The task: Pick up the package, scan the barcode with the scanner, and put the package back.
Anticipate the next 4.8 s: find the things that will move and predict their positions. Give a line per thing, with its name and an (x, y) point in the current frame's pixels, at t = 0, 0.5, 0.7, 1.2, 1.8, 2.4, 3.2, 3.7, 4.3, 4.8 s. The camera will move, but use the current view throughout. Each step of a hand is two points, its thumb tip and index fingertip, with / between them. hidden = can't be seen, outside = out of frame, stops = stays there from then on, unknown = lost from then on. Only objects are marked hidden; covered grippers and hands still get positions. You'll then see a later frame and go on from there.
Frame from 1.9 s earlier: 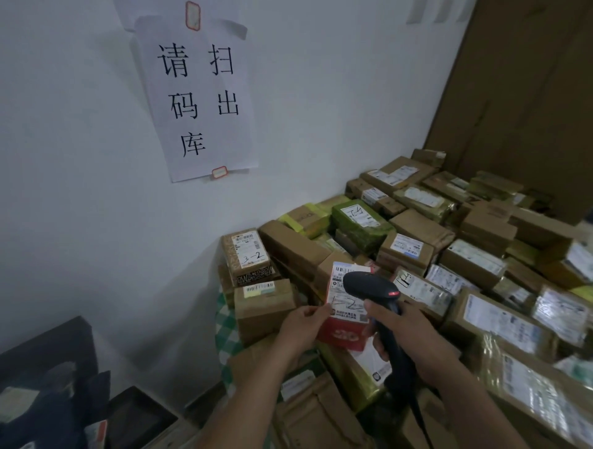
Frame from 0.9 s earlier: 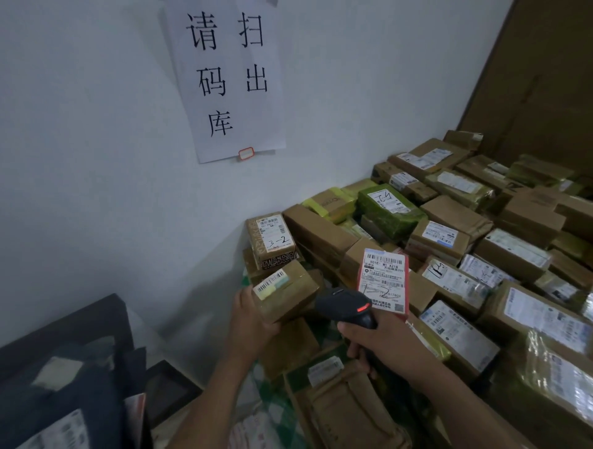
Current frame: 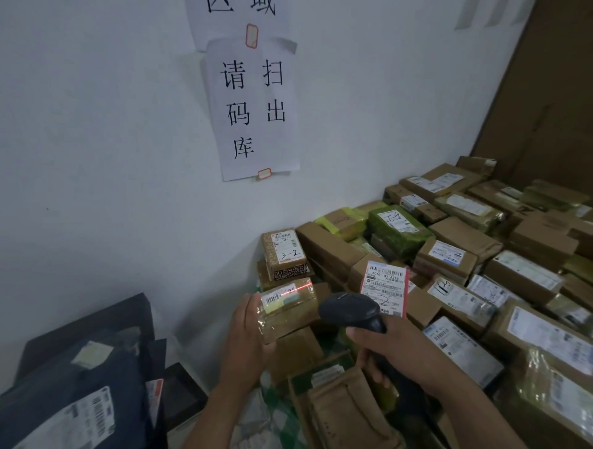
black handheld barcode scanner: (363, 324) (412, 292) (420, 289) (400, 291) (349, 329) (348, 333) (361, 322) (358, 348) (362, 339) (366, 342)
brown box with small barcode sticker: (287, 309) (321, 261) (347, 242) (375, 256) stops
small yellow-taped cardboard box: (296, 353) (296, 353) (296, 353) (296, 353) (295, 351) (281, 326) (287, 317) (260, 320) (263, 330) (268, 348)
left hand: (284, 342)/(257, 296) (322, 285)/(287, 251) (344, 266)/(314, 232) (349, 277)/(336, 240) (288, 385)/(282, 339) (256, 319)/(256, 316) (273, 322)/(253, 308) (246, 303)/(223, 293) (252, 328)/(231, 320) (271, 355)/(267, 331)
right hand: (348, 329)/(354, 344) (392, 295)/(398, 312) (400, 290)/(404, 306) (384, 295)/(391, 307) (339, 339)/(346, 345) (334, 343)/(337, 339) (347, 332)/(356, 337) (347, 366)/(340, 344) (352, 354)/(351, 345) (356, 358)/(361, 352)

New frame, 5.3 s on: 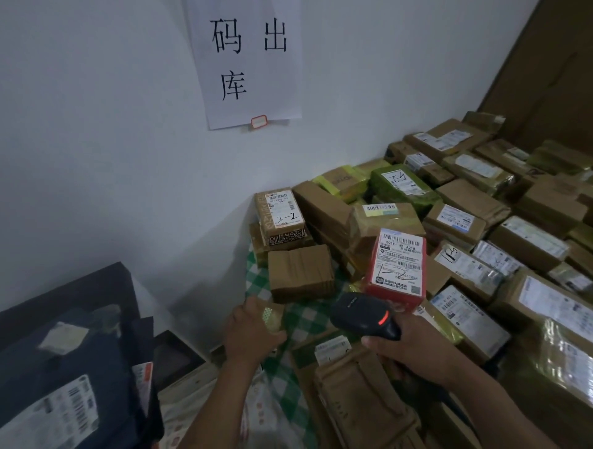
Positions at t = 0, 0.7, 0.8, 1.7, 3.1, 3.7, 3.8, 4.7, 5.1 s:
black handheld barcode scanner: (372, 323) (377, 321) (375, 318) (365, 315) (365, 334) (370, 336) (370, 338) (413, 309) (397, 307)
small yellow-taped cardboard box: (267, 318) (304, 316) stops
plain brown box with shipping label: (301, 273) (301, 273) (301, 273) (310, 247) (265, 317) (265, 328) (265, 329) (321, 328) (321, 344)
left hand: (288, 330)/(261, 303) (299, 333)/(289, 308) (296, 309)/(286, 287) (300, 279)/(281, 242) (240, 289)/(205, 272) (250, 292)/(225, 283) (251, 294)/(230, 283) (278, 363)/(247, 280) (278, 340)/(258, 293)
right hand: (363, 339)/(367, 334) (366, 334)/(372, 330) (364, 332)/(368, 325) (353, 330)/(355, 308) (352, 357)/(357, 345) (361, 360)/(360, 347) (359, 362)/(359, 348) (401, 299)/(387, 290) (382, 299)/(386, 286)

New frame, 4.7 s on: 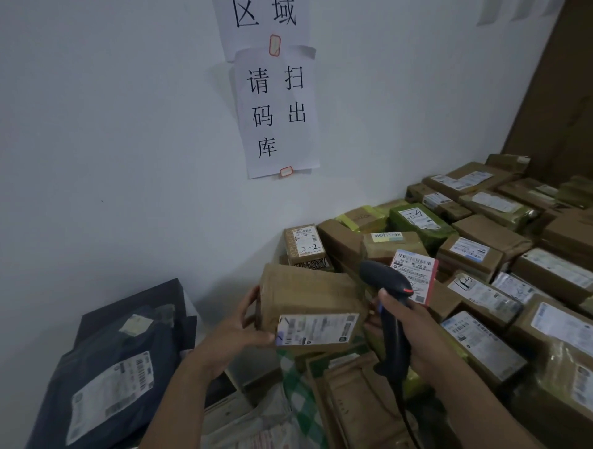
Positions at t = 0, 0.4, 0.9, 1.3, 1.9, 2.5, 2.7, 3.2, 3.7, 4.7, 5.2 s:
black handheld barcode scanner: (393, 305) (382, 305) (372, 301) (371, 308) (417, 300) (467, 310) (433, 311) (405, 305) (414, 298) (376, 281) (377, 268)
red box with white label: (414, 277) (414, 277) (414, 277) (414, 277) (414, 277) (399, 287) (352, 292) (321, 322) (324, 326) stops
brown box with small barcode sticker: (391, 247) (391, 247) (391, 247) (391, 247) (391, 247) (391, 247) (391, 247) (391, 247) (391, 247) (326, 274) (326, 273)
plain brown box with shipping label: (311, 308) (311, 319) (287, 283) (311, 283) (326, 283) (326, 283) (326, 283) (326, 283) (326, 283) hidden hidden
left hand: (281, 339)/(266, 284) (280, 316)/(273, 293) (286, 313)/(264, 277) (303, 310)/(298, 274) (353, 276)/(345, 259) (419, 302)/(365, 263) (355, 320)/(325, 276) (320, 337)/(304, 303) (337, 294)/(326, 263) (313, 300)/(307, 266) (329, 250)/(294, 235)
right hand: (379, 294)/(374, 293) (367, 297)/(374, 290) (356, 306)/(361, 305) (359, 317)/(363, 306) (399, 305)/(406, 315) (445, 304)/(446, 325) (415, 305)/(418, 322) (390, 307)/(394, 323) (397, 295)/(402, 310) (361, 280)/(368, 294) (363, 267)/(369, 280)

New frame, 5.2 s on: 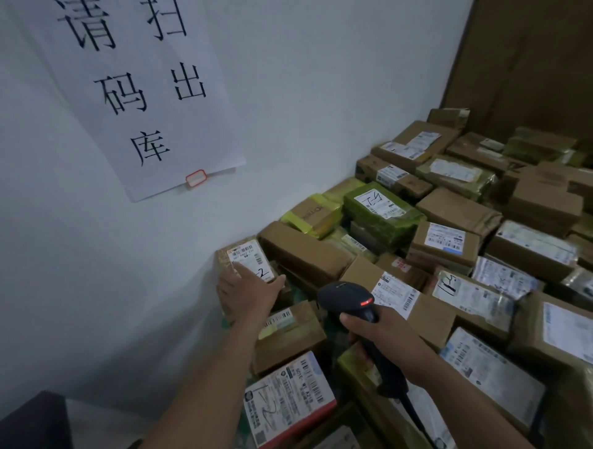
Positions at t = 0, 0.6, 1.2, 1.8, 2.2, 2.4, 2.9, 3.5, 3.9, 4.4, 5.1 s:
black handheld barcode scanner: (358, 314) (369, 314) (457, 365) (511, 440) outside outside outside (449, 353) (423, 294) (343, 282) (311, 301)
patterned brown box marked 3-2: (248, 266) (271, 260) (350, 317) (300, 344) (253, 388) (243, 399) (231, 413) (320, 320) (372, 272) (391, 270) (391, 270)
taped brown box marked 3-1: (238, 393) (238, 393) (238, 393) (238, 393) (238, 393) (238, 393) (238, 393) (238, 393) (238, 393) (238, 393) (239, 284)
left hand: (283, 275)/(231, 262) (288, 279)/(230, 256) (347, 358)/(292, 310) (320, 416)/(246, 360) (238, 426)/(198, 382) (218, 429)/(185, 384) (207, 437)/(176, 393) (292, 318)/(276, 302) (342, 266)/(334, 269) (280, 266)/(279, 260) (253, 318)/(227, 277)
right hand: (339, 318)/(349, 332) (350, 318)/(352, 323) (448, 366)/(419, 338) outside/(467, 440) outside outside outside (422, 355)/(426, 378) (397, 288)/(403, 314) (324, 285)/(335, 301) (294, 309)/(308, 322)

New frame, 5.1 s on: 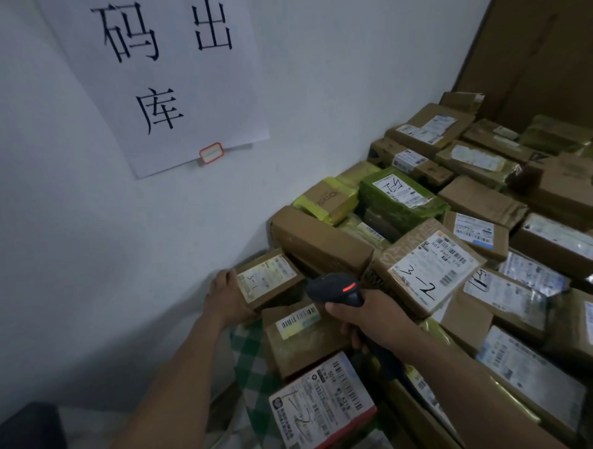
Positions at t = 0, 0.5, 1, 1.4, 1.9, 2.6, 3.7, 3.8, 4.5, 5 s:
black handheld barcode scanner: (344, 298) (383, 302) (563, 419) outside outside outside (379, 348) (380, 328) (378, 314) (508, 306)
taped brown box marked 3-1: (266, 280) (256, 260) (413, 430) outside outside outside (231, 349) (210, 319) (267, 278) (296, 322)
left hand: (265, 312)/(234, 266) (277, 307)/(207, 267) outside/(305, 353) outside/(230, 445) outside outside (261, 355)/(210, 317) (246, 334)/(184, 300) (269, 294)/(274, 282) (413, 271)/(382, 227)
right hand: (325, 307)/(341, 321) (358, 311)/(355, 313) (568, 444)/(480, 397) outside outside outside (355, 374)/(351, 368) (358, 345)/(360, 353) (358, 322)/(372, 341) (483, 304)/(474, 327)

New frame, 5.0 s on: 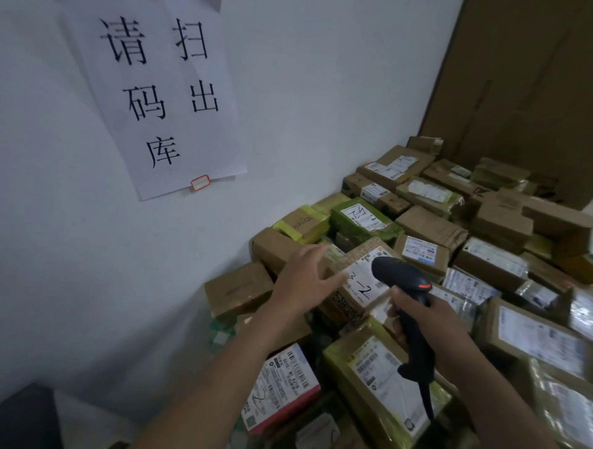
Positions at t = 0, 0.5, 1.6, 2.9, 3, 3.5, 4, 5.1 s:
black handheld barcode scanner: (408, 294) (406, 297) (367, 318) outside outside outside outside (590, 177)
patterned brown box marked 3-2: (361, 280) (336, 261) (241, 279) (335, 309) (335, 309) hidden hidden hidden
left hand: (349, 273)/(331, 240) (347, 289)/(314, 235) (242, 303)/(231, 281) outside outside outside outside/(582, 236) (581, 201)/(555, 194)
right hand: (388, 293)/(389, 313) (385, 295)/(390, 315) (348, 322)/(362, 340) outside outside outside outside outside

